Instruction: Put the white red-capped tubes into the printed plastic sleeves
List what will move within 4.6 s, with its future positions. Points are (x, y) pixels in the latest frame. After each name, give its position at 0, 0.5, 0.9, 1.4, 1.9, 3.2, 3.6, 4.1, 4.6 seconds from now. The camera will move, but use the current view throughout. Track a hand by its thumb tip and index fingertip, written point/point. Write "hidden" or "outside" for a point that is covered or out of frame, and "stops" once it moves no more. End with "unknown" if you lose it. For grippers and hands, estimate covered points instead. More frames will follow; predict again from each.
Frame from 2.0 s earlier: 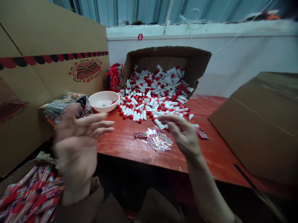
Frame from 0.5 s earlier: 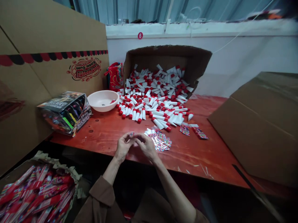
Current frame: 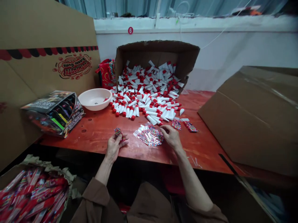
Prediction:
printed plastic sleeve: (119, 134) (116, 136) (120, 137) (131, 138) (127, 143) (122, 136) (120, 135) (117, 132) (112, 130)
white red-capped tube: (151, 120) (151, 120) (151, 120) (151, 120) (151, 120) (147, 134) (136, 135) (135, 135) (131, 136)
left hand: (122, 134)/(122, 133) (114, 134)/(117, 133) (123, 136)/(124, 134) (133, 141)/(134, 138) (127, 138)/(125, 130) (114, 130)/(119, 126) (113, 129)/(119, 126) (122, 128)/(124, 127) (119, 128)/(122, 127)
right hand: (160, 128)/(159, 128) (159, 134)/(160, 133) (149, 138)/(148, 137) (133, 141)/(132, 139) (135, 139)/(134, 142) (141, 133)/(140, 131) (128, 136)/(130, 133) (129, 135)/(130, 132) (133, 139)/(133, 137)

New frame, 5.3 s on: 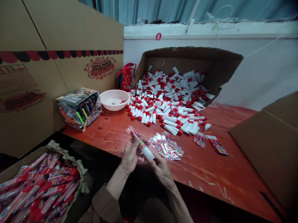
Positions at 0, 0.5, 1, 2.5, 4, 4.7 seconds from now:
white red-capped tube: (145, 151) (142, 144) hidden hidden hidden hidden
printed plastic sleeve: hidden hidden hidden (141, 131) (151, 135) (142, 133)
white red-capped tube: (170, 129) (170, 129) (170, 129) (169, 129) (167, 132) (157, 131)
printed plastic sleeve: hidden hidden hidden (148, 141) (150, 151) (150, 151)
left hand: (138, 138)/(141, 135) (145, 142)/(147, 140) (45, 164)/(70, 149) (145, 132)/(143, 132) (151, 134)/(154, 139) (142, 131)/(143, 134)
right hand: (145, 157)/(142, 152) (143, 152)/(146, 158) (167, 147)/(170, 148) (167, 130)/(168, 128) (156, 137)/(158, 139) (150, 135)/(151, 137)

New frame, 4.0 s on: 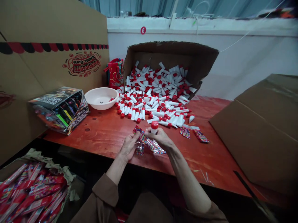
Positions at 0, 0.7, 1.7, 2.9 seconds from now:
printed plastic sleeve: (139, 132) (130, 131) (129, 129) (135, 138)
white red-capped tube: (154, 128) (144, 128) (144, 138) (136, 140)
left hand: (139, 131)/(143, 136) (130, 129)/(131, 132) (132, 130)/(129, 129) (135, 138)/(137, 136)
right hand: (145, 133)/(147, 135) (138, 133)/(140, 134) (144, 143)/(144, 139) (141, 147)/(142, 156)

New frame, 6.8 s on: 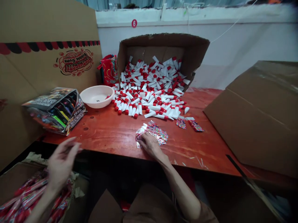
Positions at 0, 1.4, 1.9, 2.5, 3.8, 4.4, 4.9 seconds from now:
printed plastic sleeve: (139, 140) (134, 129) (126, 127) (124, 127) (131, 132) hidden hidden
white red-capped tube: (150, 115) (150, 115) (149, 115) (141, 128) (134, 134) hidden hidden
left hand: (81, 143)/(78, 138) (137, 128)/(137, 130) (124, 123)/(125, 127) (123, 122)/(124, 125) (131, 130)/(133, 129) (101, 148)/(101, 143) unknown
right hand: (139, 141)/(140, 142) (138, 131)/(140, 136) (150, 114)/(147, 115) (141, 130)/(142, 127) (139, 140)/(137, 144) (152, 132)/(150, 133) (151, 125)/(153, 126)

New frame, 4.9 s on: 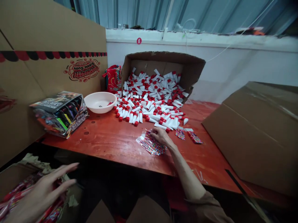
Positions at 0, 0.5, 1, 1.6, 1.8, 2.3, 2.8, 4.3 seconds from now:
printed plastic sleeve: (150, 134) (146, 134) (141, 133) (135, 133) (136, 134) (131, 131) (101, 138) (41, 176)
white red-capped tube: (162, 127) (162, 127) (162, 127) (165, 128) (155, 135) (147, 141) (121, 146) (78, 172)
right hand: (151, 133)/(152, 134) (146, 138)/(146, 136) (146, 128)/(148, 135) (165, 127)/(166, 125) (156, 137)/(158, 133) (146, 142)/(149, 140) (121, 151)/(122, 151) (82, 179)/(86, 175)

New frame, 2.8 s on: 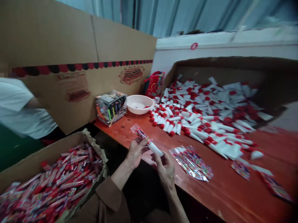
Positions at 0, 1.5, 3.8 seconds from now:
printed plastic sleeve: (140, 133) (99, 143) hidden
white red-capped tube: (154, 147) (117, 153) hidden
left hand: (148, 139)/(147, 138) (107, 145)/(109, 144) (119, 150)/(117, 142)
right hand: (155, 152)/(154, 152) (119, 159)/(120, 159) (201, 158)/(202, 161)

